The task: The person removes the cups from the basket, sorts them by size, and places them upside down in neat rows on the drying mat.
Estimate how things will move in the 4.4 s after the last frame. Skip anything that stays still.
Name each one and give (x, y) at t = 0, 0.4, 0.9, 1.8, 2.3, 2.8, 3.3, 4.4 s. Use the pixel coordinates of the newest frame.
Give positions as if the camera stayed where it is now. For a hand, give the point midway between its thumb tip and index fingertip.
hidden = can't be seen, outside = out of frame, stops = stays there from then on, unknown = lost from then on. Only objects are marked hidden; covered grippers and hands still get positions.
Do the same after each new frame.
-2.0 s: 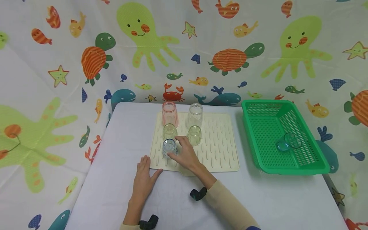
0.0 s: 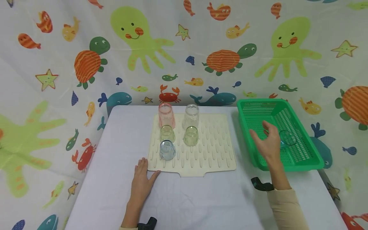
small translucent blue cup: (285, 139) (285, 139) (285, 139) (282, 140) (281, 140) (284, 135) (281, 126) (245, 132)
right hand: (256, 127) (271, 130) (283, 134) (288, 140) (285, 142) (287, 133) (283, 126) (247, 133)

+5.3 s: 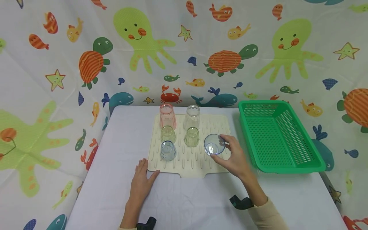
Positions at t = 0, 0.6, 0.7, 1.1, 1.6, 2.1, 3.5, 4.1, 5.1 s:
small translucent blue cup: (214, 146) (208, 146) (207, 147) (204, 148) (200, 152) (199, 150) (199, 145) (194, 150) hidden
left hand: (148, 167) (160, 157) (164, 156) (183, 153) (197, 152) (195, 152) (164, 153) (152, 161) unknown
right hand: (213, 146) (207, 147) (206, 147) (202, 148) (199, 153) (198, 152) (203, 143) (195, 147) unknown

